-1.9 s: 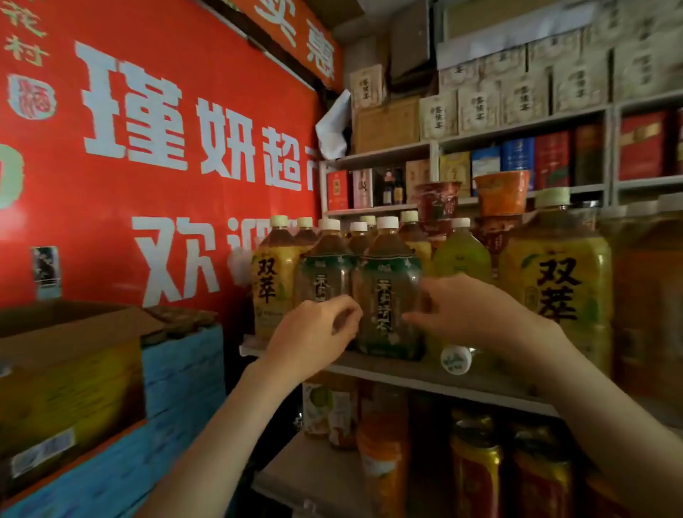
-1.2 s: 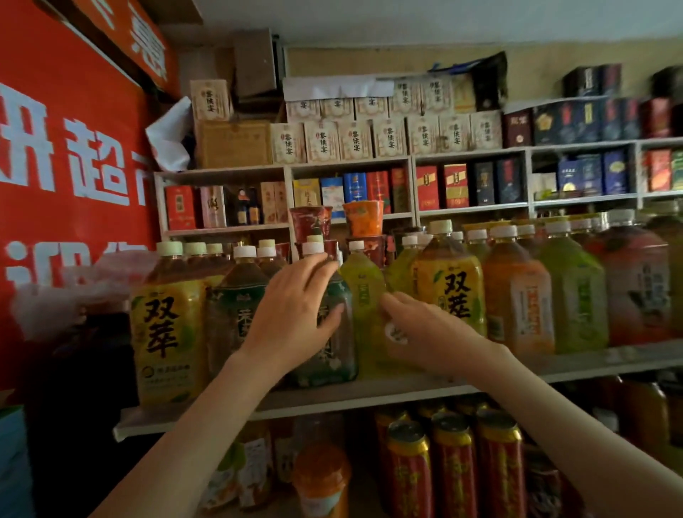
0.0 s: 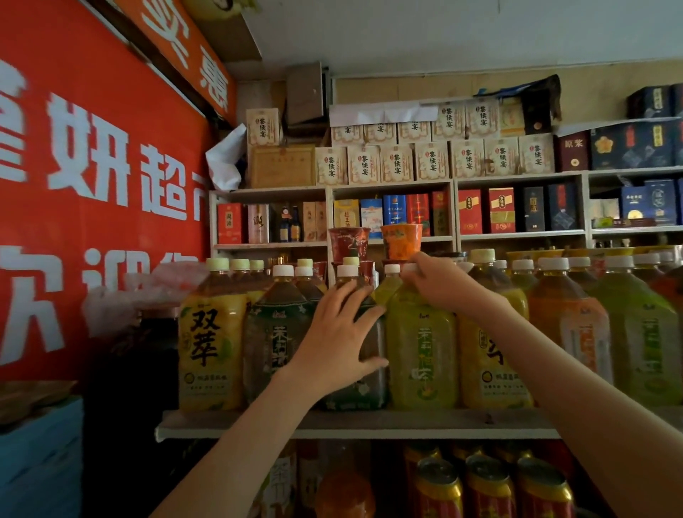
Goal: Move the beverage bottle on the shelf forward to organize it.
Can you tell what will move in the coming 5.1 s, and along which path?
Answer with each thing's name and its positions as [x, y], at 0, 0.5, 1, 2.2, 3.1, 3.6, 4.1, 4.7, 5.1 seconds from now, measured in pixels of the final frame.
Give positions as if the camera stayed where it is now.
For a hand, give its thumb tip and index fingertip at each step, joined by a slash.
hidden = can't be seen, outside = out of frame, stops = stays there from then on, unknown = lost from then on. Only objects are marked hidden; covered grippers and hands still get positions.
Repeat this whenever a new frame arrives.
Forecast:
left hand: [392, 356]/[387, 296] [401, 329]/[393, 295] [493, 314]/[457, 262] [586, 330]/[552, 258] outside outside outside outside outside
right hand: [402, 269]/[403, 271] [424, 257]/[419, 240] [474, 277]/[478, 278] [560, 252]/[554, 253] outside outside outside outside outside

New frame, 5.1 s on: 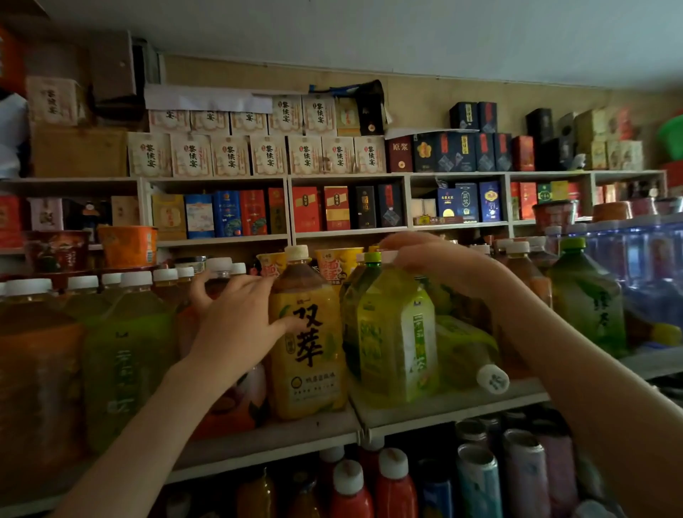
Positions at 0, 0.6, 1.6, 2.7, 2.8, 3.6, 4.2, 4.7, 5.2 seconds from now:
light green honey jasmine tea bottle: [465, 352] [465, 352] [465, 352] [455, 315] [449, 314] stops
orange label tea bottle: [523, 304] [523, 304] [523, 304] [523, 304] [523, 304] [531, 317] [529, 317] [525, 312] [525, 312]
iced black tea bottle with yellow cap: [653, 331] [653, 331] [653, 331] [653, 331] [653, 331] [653, 331] [653, 331] [653, 331] [646, 314]
left hand: [311, 312]/[279, 264] [414, 315]/[376, 263] [423, 291]/[392, 259] [462, 304]/[440, 268] [458, 304]/[435, 277] [582, 298]/[492, 276] [521, 295]/[502, 276] [647, 295]/[627, 250] [630, 319]/[604, 271]
right hand: [388, 264]/[375, 246] [376, 272]/[383, 269] [386, 264]/[380, 259] [443, 252]/[435, 252] [442, 252]/[434, 253] [514, 252]/[497, 245] [498, 249]/[500, 251] [631, 240]/[626, 245] [647, 322]/[633, 301]

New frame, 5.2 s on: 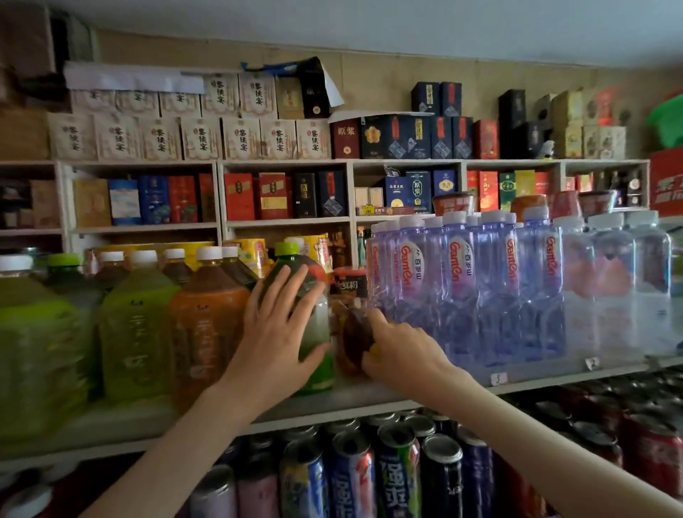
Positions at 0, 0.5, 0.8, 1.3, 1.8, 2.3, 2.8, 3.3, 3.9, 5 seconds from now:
iced black tea bottle with yellow cap: [361, 336] [371, 310] [366, 314] [366, 314] [365, 313] [365, 316] [361, 315] [360, 315] [359, 320] hidden
left hand: [331, 343]/[320, 282] [329, 352]/[313, 288] [330, 355]/[312, 287] [333, 359]/[313, 287] [335, 355]/[317, 283] [344, 324]/[280, 249] [336, 319]/[291, 246] [342, 318]/[295, 247] [334, 324]/[289, 249] outside
right hand: [365, 346]/[367, 319] [343, 235]/[353, 236] [337, 238]/[351, 239] [342, 244]/[354, 250] [339, 247]/[353, 243] [346, 244]/[360, 248] [337, 247]/[350, 248] [341, 245]/[345, 248] [316, 276]/[309, 235] outside

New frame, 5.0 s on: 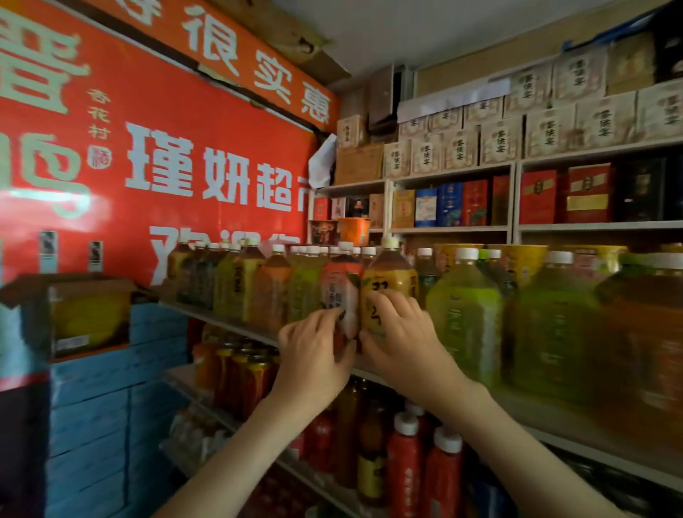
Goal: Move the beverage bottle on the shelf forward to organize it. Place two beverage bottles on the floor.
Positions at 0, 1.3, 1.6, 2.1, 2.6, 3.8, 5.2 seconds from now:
dark green label jasmine tea bottle: [192, 276] [192, 276] [192, 276] [199, 278] [200, 279] [153, 266] outside
dark green label jasmine tea bottle: [211, 278] [211, 278] [211, 278] [209, 280] [205, 279] [155, 258] outside
left hand: [356, 335]/[345, 303] [175, 268]/[170, 255] [174, 263]/[170, 252] [193, 245]/[197, 242] [196, 245]/[201, 243] [150, 231]/[159, 230] outside
right hand: [358, 326]/[361, 282] [180, 259]/[187, 242] [204, 244]/[217, 231] [208, 244]/[222, 243] [207, 245]/[216, 246] [162, 222]/[168, 229] outside

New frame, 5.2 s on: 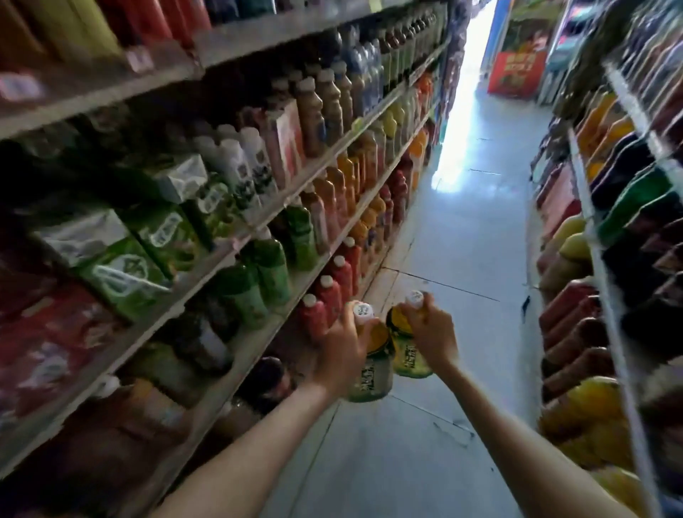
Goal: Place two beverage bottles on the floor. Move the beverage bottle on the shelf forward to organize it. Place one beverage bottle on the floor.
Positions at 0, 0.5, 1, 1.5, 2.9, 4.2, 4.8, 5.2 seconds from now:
dark green label jasmine tea bottle: [369, 358] [384, 393] [387, 399] [377, 406] stops
dark green label jasmine tea bottle: [411, 340] [413, 392] stops
left hand: [378, 316]/[359, 304] [390, 375]/[380, 365] [388, 388]/[381, 379] [395, 355]/[388, 357] unknown
right hand: [405, 302]/[413, 303] [415, 372]/[418, 373] [411, 386]/[415, 382] [401, 363]/[401, 358] unknown

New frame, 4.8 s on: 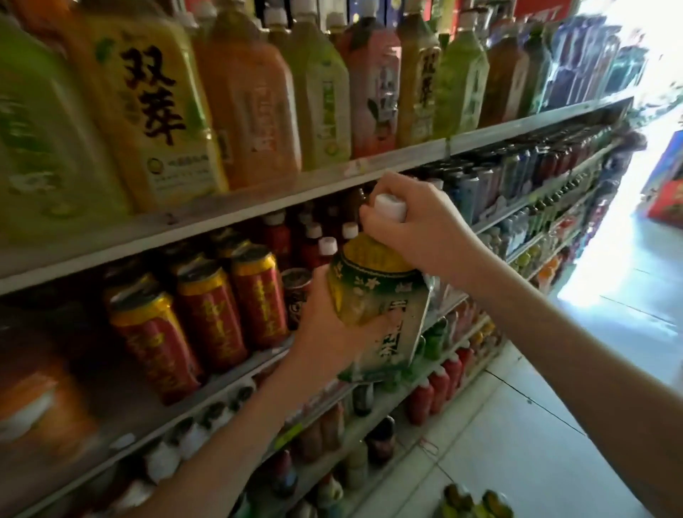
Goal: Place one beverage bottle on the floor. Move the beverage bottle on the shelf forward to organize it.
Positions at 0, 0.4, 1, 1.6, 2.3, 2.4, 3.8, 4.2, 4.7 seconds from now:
dark green label jasmine tea bottle: [379, 299] [484, 365] [495, 508] outside [505, 509] [505, 509] hidden hidden hidden
left hand: [408, 317]/[358, 264] [470, 372]/[451, 356] [465, 439]/[466, 443] [448, 498]/[449, 502] [473, 418]/[473, 422] [467, 389]/[468, 392] unknown
right hand: [357, 206]/[374, 215] [465, 342]/[474, 335] [496, 499]/[502, 499] outside [480, 428]/[473, 425] [474, 400]/[467, 398] outside outside outside

